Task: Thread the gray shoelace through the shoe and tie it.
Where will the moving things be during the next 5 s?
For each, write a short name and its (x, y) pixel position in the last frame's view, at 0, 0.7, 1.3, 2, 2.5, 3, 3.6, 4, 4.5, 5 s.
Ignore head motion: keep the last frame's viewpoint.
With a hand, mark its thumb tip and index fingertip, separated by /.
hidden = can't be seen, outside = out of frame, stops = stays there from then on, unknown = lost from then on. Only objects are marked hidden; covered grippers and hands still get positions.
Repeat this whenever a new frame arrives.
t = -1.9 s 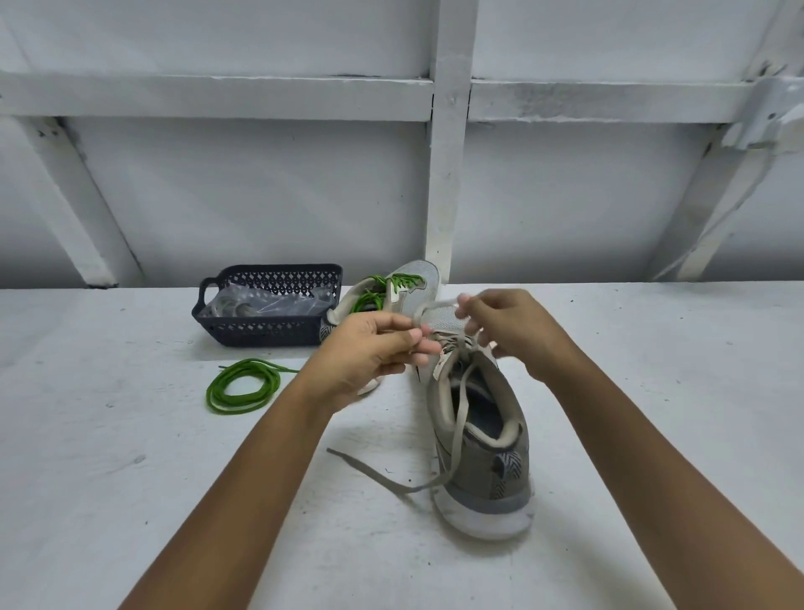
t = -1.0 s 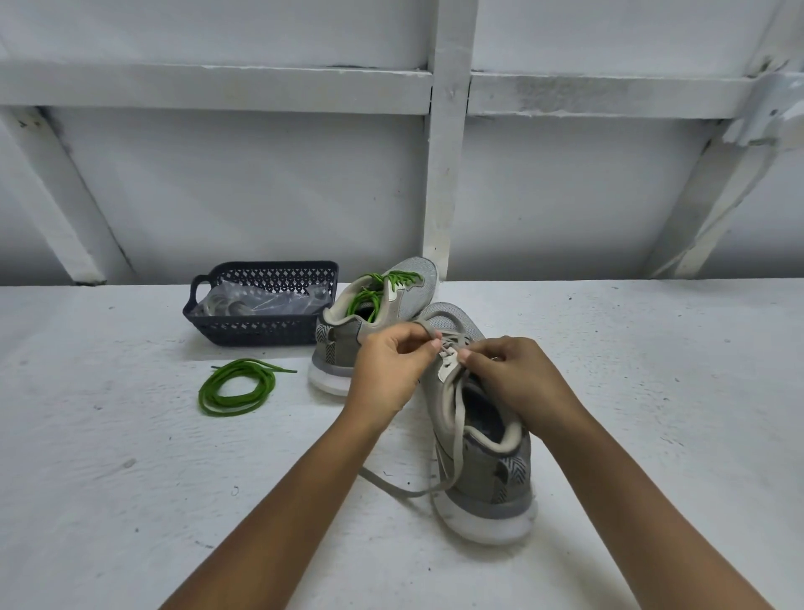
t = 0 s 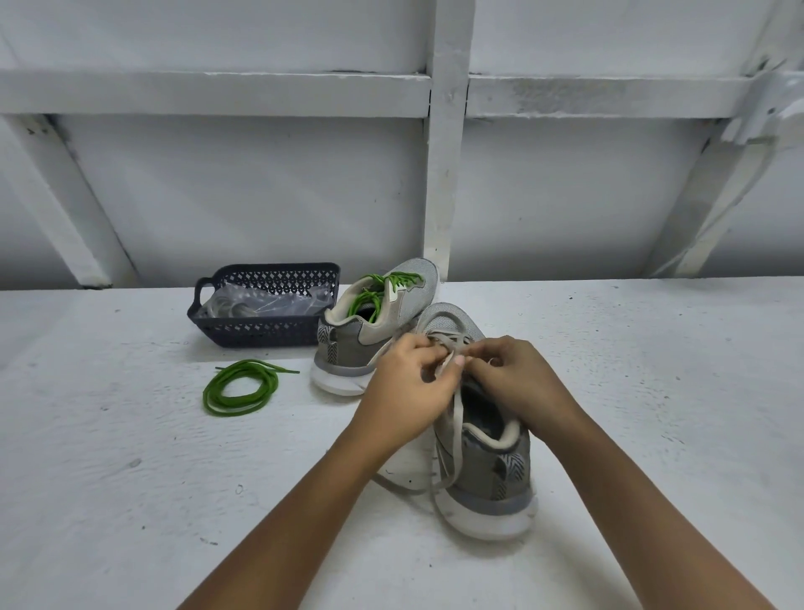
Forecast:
gray shoelace: (451, 352) (460, 355) (462, 357) (473, 365) (473, 363) (460, 324) (461, 339) (496, 334) (484, 347) (484, 349)
left hand: (463, 353)/(454, 348) (445, 356)/(446, 347) (442, 356)/(437, 341) (441, 357)/(442, 332) (442, 359)/(448, 344) (519, 331)/(520, 343) (447, 255)/(459, 265) (495, 344)/(486, 349) (493, 364)/(487, 360) (490, 366)/(484, 364)
right hand: (462, 358)/(447, 356) (497, 335)/(498, 346) (475, 352)/(474, 354) (511, 386)/(512, 412) (512, 361)/(516, 384) (450, 265)/(438, 288) (490, 321)/(475, 330) (511, 337)/(501, 333) (505, 352)/(497, 348) (500, 354)/(498, 348)

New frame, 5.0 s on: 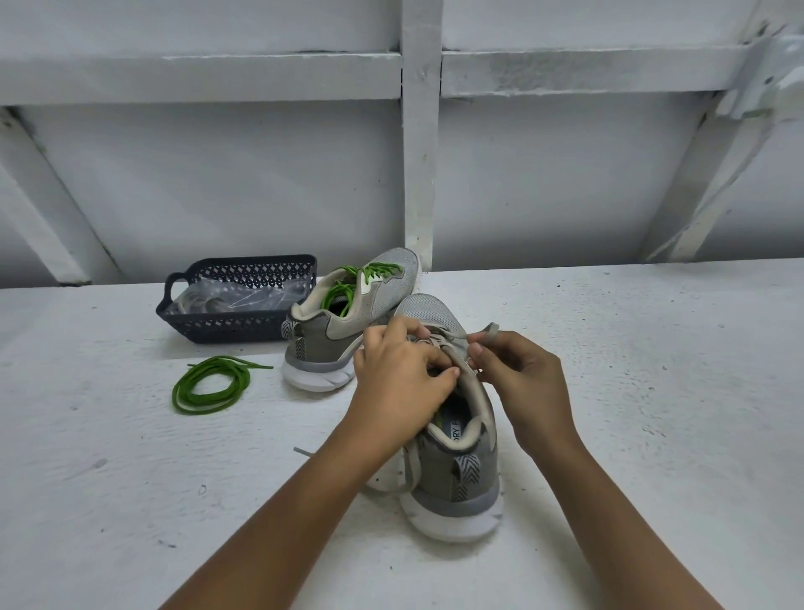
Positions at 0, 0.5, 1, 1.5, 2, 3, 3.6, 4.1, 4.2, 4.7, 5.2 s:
gray sneaker with gray lace: (451, 433) (451, 432) (449, 429) (448, 429) (449, 431) (446, 430) (440, 431) (440, 431) (440, 431) (440, 431) (434, 427)
gray shoelace: (454, 342) (455, 343) (430, 348) (426, 355) (442, 340) (427, 360) (413, 352) (396, 346) (412, 338) (417, 338) (413, 346)
left hand: (459, 360)/(456, 358) (460, 361)/(454, 357) (403, 321)/(407, 333) (365, 319)/(370, 318) (448, 366)/(435, 372) (413, 354)/(374, 406) (374, 294)/(394, 330) (354, 270)/(357, 268) (378, 289)/(393, 299) (384, 346)/(402, 338) (397, 335)/(397, 335)
right hand: (471, 347)/(466, 342) (464, 354)/(471, 375) (458, 356)/(472, 367) (467, 344)/(464, 359) (467, 338)/(462, 347) (476, 344)/(460, 353) (459, 307)/(448, 328) (385, 314)/(385, 338) (407, 281)/(402, 306) (429, 277)/(419, 300) (422, 364)/(415, 365)

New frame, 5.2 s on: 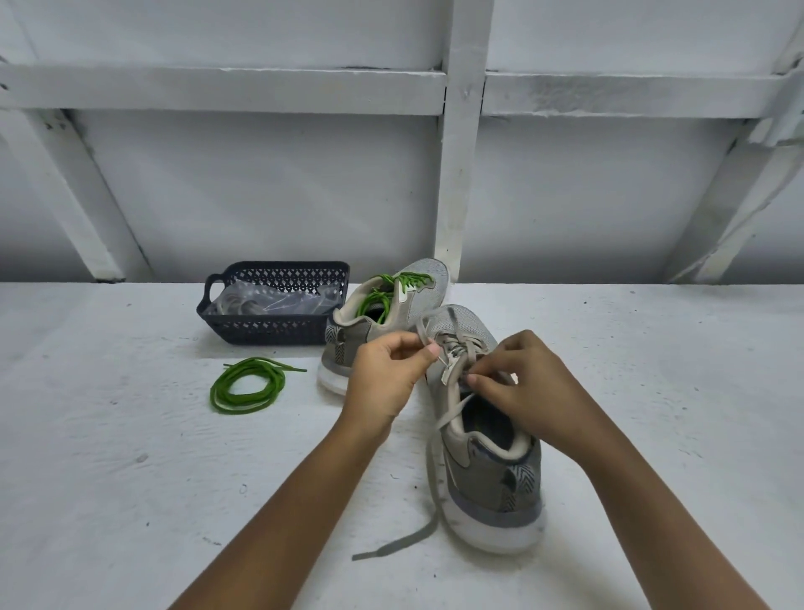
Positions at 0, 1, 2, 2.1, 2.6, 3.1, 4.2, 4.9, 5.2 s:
gray shoelace: (456, 356) (457, 354) (478, 372) (480, 374) (465, 364) stops
left hand: (439, 345)/(441, 344) (452, 354)/(453, 379) (458, 379)/(435, 343) (458, 378)/(435, 344) (457, 377)/(450, 338) (464, 354)/(467, 357) (468, 338)/(470, 341) (458, 346)/(459, 356) (452, 354)/(455, 356)
right hand: (465, 374)/(457, 374) (464, 374)/(458, 373) (548, 330)/(556, 342) (539, 363)/(539, 375) (465, 382)/(466, 383) (480, 392)/(482, 396) (477, 384)/(480, 388) (492, 385)/(499, 398) (513, 398)/(517, 413)

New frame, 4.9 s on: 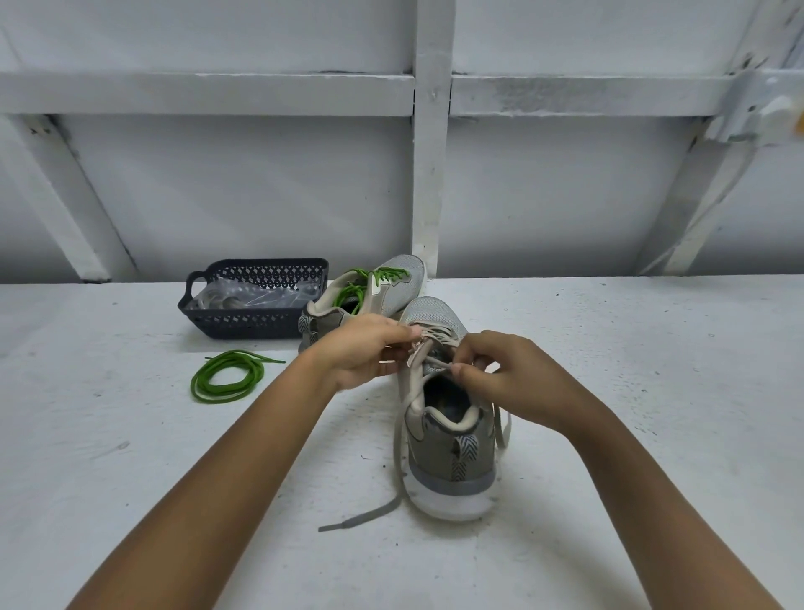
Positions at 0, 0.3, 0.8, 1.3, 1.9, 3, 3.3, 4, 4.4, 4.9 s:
gray shoelace: (435, 347) (433, 349) (451, 352) (441, 346) (441, 345) (441, 346) (440, 345) (444, 339) (451, 333) (443, 335)
left hand: (425, 333)/(425, 342) (419, 341)/(421, 342) (441, 360)/(443, 336) (450, 359)/(441, 363) (434, 351)/(437, 347) (428, 348)/(438, 336) (419, 351)/(429, 333) (412, 295)/(433, 325) (437, 336)/(459, 314) (447, 344)/(443, 318)
right hand: (452, 367)/(457, 378) (472, 378)/(473, 391) (463, 368)/(455, 379) (445, 371)/(445, 352) (439, 360)/(462, 353) (450, 343)/(432, 334) (467, 337)/(467, 341) (484, 300)/(475, 326) (466, 325)/(446, 311) (450, 332)/(444, 331)

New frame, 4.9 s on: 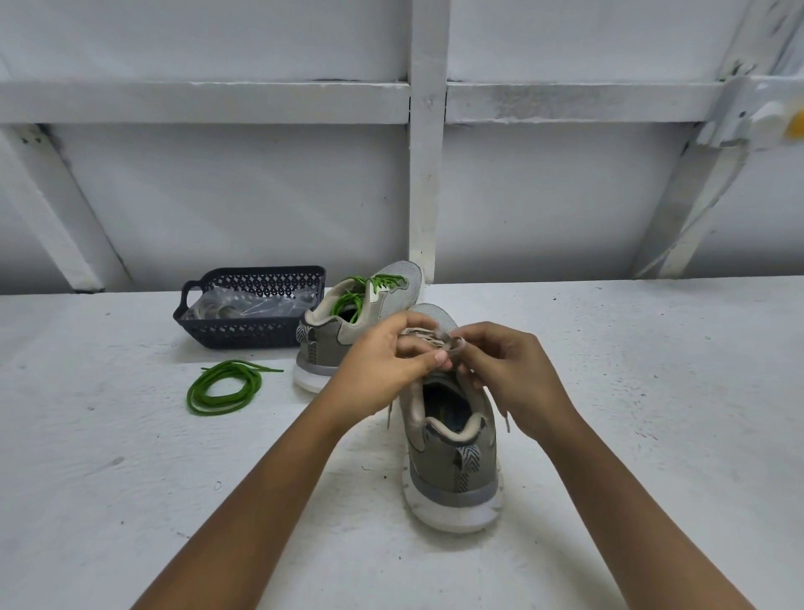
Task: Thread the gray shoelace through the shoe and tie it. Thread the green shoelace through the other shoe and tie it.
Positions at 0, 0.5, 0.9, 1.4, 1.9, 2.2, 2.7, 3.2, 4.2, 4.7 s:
gray sneaker with gray lace: (450, 425) (450, 425) (450, 425) (450, 425) (450, 425) (450, 425) (450, 425) (449, 423) (462, 398) (472, 325)
gray shoelace: (443, 343) (448, 343) (448, 340) (439, 346) (434, 356) (434, 356) (439, 364) (437, 360) (460, 288) (460, 288)
left hand: (447, 353)/(443, 326) (450, 344)/(455, 327) (443, 353)/(447, 334) (439, 346)/(451, 353) (378, 341)/(382, 364) (387, 336)/(393, 358) (439, 370)/(433, 414) (439, 389)/(414, 363) (441, 351)/(440, 324) (464, 287)/(458, 283)
right hand: (450, 340)/(444, 340) (457, 331)/(456, 338) (451, 328)/(454, 337) (442, 354)/(448, 364) (484, 369)/(484, 374) (484, 362)/(481, 368) (457, 376)/(441, 402) (468, 375)/(455, 366) (475, 354)/(454, 336) (486, 304)/(463, 287)

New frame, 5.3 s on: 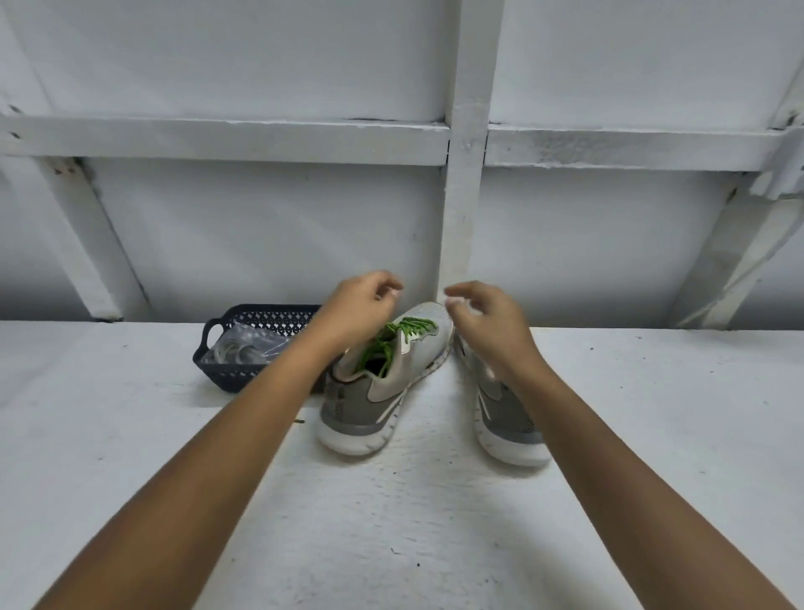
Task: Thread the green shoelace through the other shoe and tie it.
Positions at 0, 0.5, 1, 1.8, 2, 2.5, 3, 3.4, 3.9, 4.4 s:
gray sneaker with green lace: (378, 380) (372, 383) (391, 469) (397, 510) (400, 503) stops
green shoelace: (394, 338) (394, 338) (394, 338) (407, 431) (406, 429) (398, 423) (394, 415) (395, 410) (392, 414) (388, 420)
left hand: (394, 290)/(403, 286) (382, 331)/(379, 336) (392, 397)/(391, 389) (413, 435)/(415, 433) (409, 427)/(414, 424) (389, 411)/(389, 416) (346, 374)/(342, 390) (285, 398)/(286, 377) (321, 375)/(325, 389) (345, 389)/(363, 399)
right hand: (448, 298)/(441, 289) (389, 360)/(406, 345) (423, 432)/(426, 393) (419, 454)/(420, 413) (422, 448)/(422, 412) (426, 447)/(425, 414) (427, 448)/(424, 416) (428, 448)/(425, 416) (429, 447)/(427, 414) (418, 431)/(408, 418)

